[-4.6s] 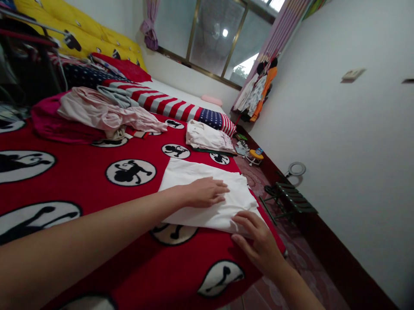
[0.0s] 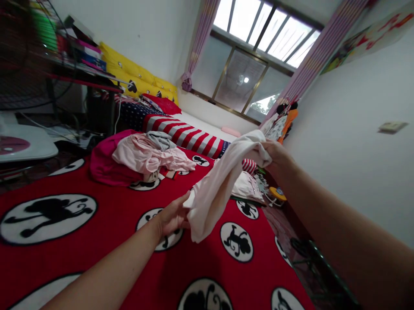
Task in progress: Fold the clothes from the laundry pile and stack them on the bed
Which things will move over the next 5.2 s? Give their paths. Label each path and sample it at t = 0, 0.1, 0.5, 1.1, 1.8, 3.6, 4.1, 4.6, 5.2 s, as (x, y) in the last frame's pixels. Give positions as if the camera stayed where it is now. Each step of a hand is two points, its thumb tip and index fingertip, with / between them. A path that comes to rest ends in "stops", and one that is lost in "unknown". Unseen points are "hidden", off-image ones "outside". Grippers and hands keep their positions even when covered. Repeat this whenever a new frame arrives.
white T-shirt: (223, 177) (226, 161) (239, 181) stops
light pink T-shirt: (149, 156) (149, 156) (149, 156) (149, 156) (149, 156) (187, 224) (194, 212) (187, 198) (188, 197)
left hand: (193, 193)/(203, 201) (192, 192)/(202, 200) (195, 195)/(199, 198) (203, 203)/(202, 202) (203, 208)/(204, 206) (184, 198)/(183, 194) (185, 174)/(184, 165) (178, 172)/(174, 161) (179, 191)/(179, 180)

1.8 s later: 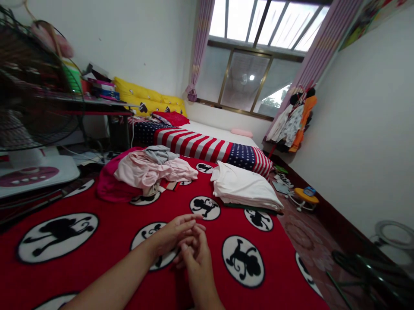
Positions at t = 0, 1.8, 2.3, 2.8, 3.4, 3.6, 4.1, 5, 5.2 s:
light pink T-shirt: (152, 170) (187, 238) (190, 226) (188, 210) (189, 208) (186, 218) (179, 248) (191, 244) (201, 233)
left hand: (197, 222)/(203, 219) (173, 213)/(174, 208) (151, 192)/(155, 181) (169, 185)/(166, 174) (174, 204)/(176, 192) (178, 204)/(177, 189) (178, 215)/(183, 213) (168, 183)/(169, 177) (142, 176)/(138, 172)
right hand: (183, 239)/(189, 226) (189, 243)/(202, 219) (218, 228)/(219, 223) (216, 225)/(228, 210) (213, 229)/(213, 230) (200, 257)/(201, 255) (202, 234)/(206, 218) (233, 231)/(231, 226) (252, 228)/(253, 225)

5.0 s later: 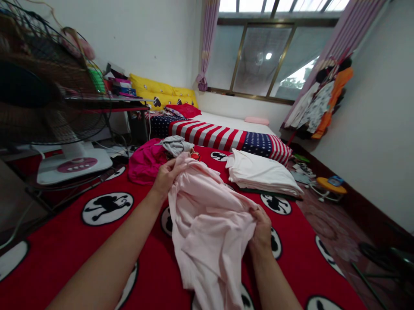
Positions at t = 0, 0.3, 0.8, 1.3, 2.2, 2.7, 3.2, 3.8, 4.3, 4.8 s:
light pink T-shirt: (210, 222) (219, 214) (216, 207) (224, 200) (226, 208) (229, 212) (231, 216) (236, 218) (226, 190) (221, 196)
left hand: (188, 165)/(189, 162) (165, 161)/(161, 158) (203, 190)/(203, 184) (194, 218)/(205, 198) unknown
right hand: (250, 211)/(248, 207) (270, 210)/(270, 208) (226, 216)/(230, 198) (283, 205)/(301, 204) (224, 214)/(225, 220) unknown

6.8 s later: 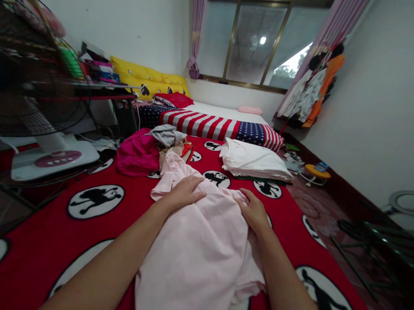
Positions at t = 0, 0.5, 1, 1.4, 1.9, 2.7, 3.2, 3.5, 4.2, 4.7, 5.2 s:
light pink T-shirt: (201, 241) (199, 240) (205, 233) (215, 228) (187, 240) (173, 265) (165, 268) (189, 252) (188, 251) (185, 253) (192, 226)
left hand: (205, 193)/(205, 180) (198, 208)/(201, 191) (178, 208)/(175, 192) (176, 214)/(166, 215) unknown
right hand: (236, 197)/(239, 189) (233, 196)/(235, 193) (257, 190)/(256, 191) (281, 194)/(288, 193) (257, 186)/(258, 183) (207, 274)/(194, 237) outside/(221, 301) unknown

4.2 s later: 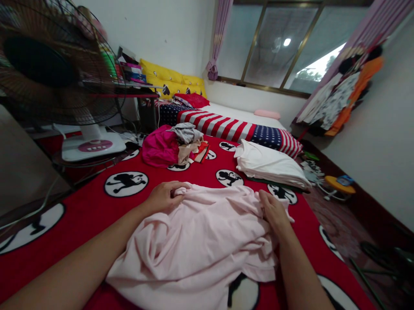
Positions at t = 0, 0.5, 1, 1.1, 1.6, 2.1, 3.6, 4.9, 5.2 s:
light pink T-shirt: (201, 239) (198, 239) (202, 215) (205, 217) (210, 207) (214, 204) (203, 232) (211, 233) (208, 219)
left hand: (183, 196)/(189, 188) (181, 199)/(186, 192) (197, 175)/(199, 161) (191, 210)/(189, 211) (138, 280)/(160, 233) (142, 225)/(155, 222) (144, 219)/(154, 214) (223, 203)/(220, 187) (219, 203)/(220, 187)
right hand: (256, 193)/(257, 189) (253, 202)/(256, 203) (262, 189)/(271, 177) (268, 188)/(272, 181) (267, 205)/(266, 200) (278, 256)/(275, 251) unknown

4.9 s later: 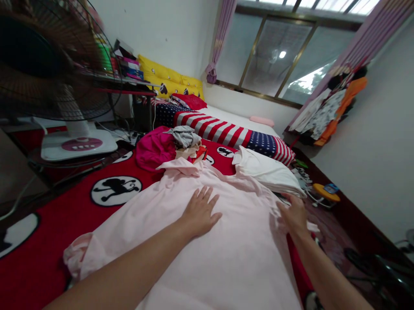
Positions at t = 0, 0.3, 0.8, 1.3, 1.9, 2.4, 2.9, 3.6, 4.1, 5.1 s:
light pink T-shirt: (204, 241) (202, 227) (202, 227) (202, 227) (202, 227) (202, 227) (196, 225) (204, 222) (207, 219) (212, 210)
left hand: (221, 214)/(218, 196) (217, 213)/(218, 196) (208, 214)/(219, 196) (206, 214)/(219, 196) (206, 212)/(219, 195) (215, 214)/(217, 196) (196, 176)/(197, 166) (214, 177)/(215, 170) (206, 170)/(209, 171) (214, 175)/(211, 166)
right hand: (277, 202)/(278, 195) (218, 202)/(218, 196) (217, 207)/(216, 199) (217, 209)/(216, 200) (218, 209)/(216, 200) (228, 201)/(228, 195) (231, 200)/(231, 196) (232, 200)/(232, 195) (231, 183)/(231, 178) (227, 187)/(226, 178)

